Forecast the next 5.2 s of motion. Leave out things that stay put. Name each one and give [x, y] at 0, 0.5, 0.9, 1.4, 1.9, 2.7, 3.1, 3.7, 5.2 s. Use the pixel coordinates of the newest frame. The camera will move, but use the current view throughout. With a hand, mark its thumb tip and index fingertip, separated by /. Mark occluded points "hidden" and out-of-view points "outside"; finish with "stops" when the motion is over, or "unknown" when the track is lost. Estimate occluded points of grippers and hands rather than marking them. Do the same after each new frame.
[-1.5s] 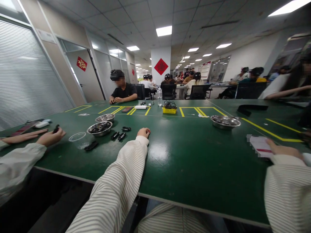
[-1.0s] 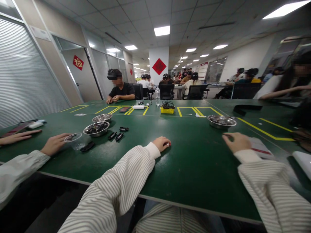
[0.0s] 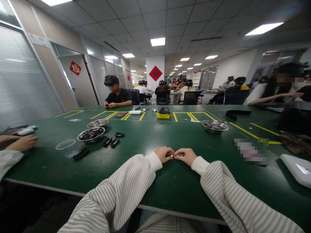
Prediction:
small dark metallic part: [171, 156] [171, 156] [148, 139] hidden hidden [139, 135] [150, 142] [171, 154] [170, 155]
left hand: [172, 159]/[174, 155] [172, 159]/[175, 157] [149, 140]/[150, 140] [140, 135]/[140, 135] [141, 135]/[141, 135] [177, 159]/[176, 155] [141, 135]/[140, 133] [171, 156]/[171, 154] [172, 158]/[174, 155]
right hand: [175, 157]/[174, 156] [175, 157]/[175, 157] [177, 157]/[176, 157] [177, 157]/[176, 157] [177, 156]/[176, 157] [180, 151]/[178, 150] [176, 157]/[175, 154] stops

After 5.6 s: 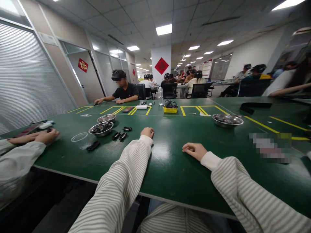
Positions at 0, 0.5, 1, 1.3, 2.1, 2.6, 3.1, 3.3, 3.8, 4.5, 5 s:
small dark metallic part: [166, 142] [153, 135] [144, 129] [144, 129] [167, 138] [180, 147] stops
left hand: [154, 133]/[154, 132] [146, 129]/[145, 127] [162, 135]/[163, 133] [185, 152]/[185, 146] [167, 140]/[168, 136] [179, 150]/[180, 147] [179, 150]/[180, 147] [180, 150]/[180, 147] [181, 151]/[181, 148] stops

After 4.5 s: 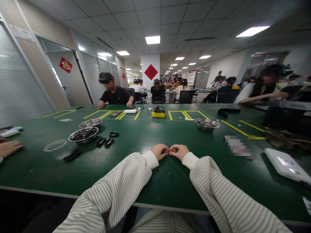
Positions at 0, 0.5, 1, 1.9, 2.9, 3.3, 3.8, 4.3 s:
small dark metallic part: [165, 151] [166, 152] hidden hidden [134, 135] [134, 135] [138, 136] [165, 151]
small red and black part: [169, 151] [170, 152] [176, 152] [175, 152] [172, 150] stops
left hand: [167, 154]/[168, 152] [167, 154]/[169, 153] [142, 138]/[142, 137] [140, 136]/[141, 136] [168, 153]/[169, 149] [167, 153]/[165, 147] [139, 137]/[141, 137] [164, 154]/[166, 149]

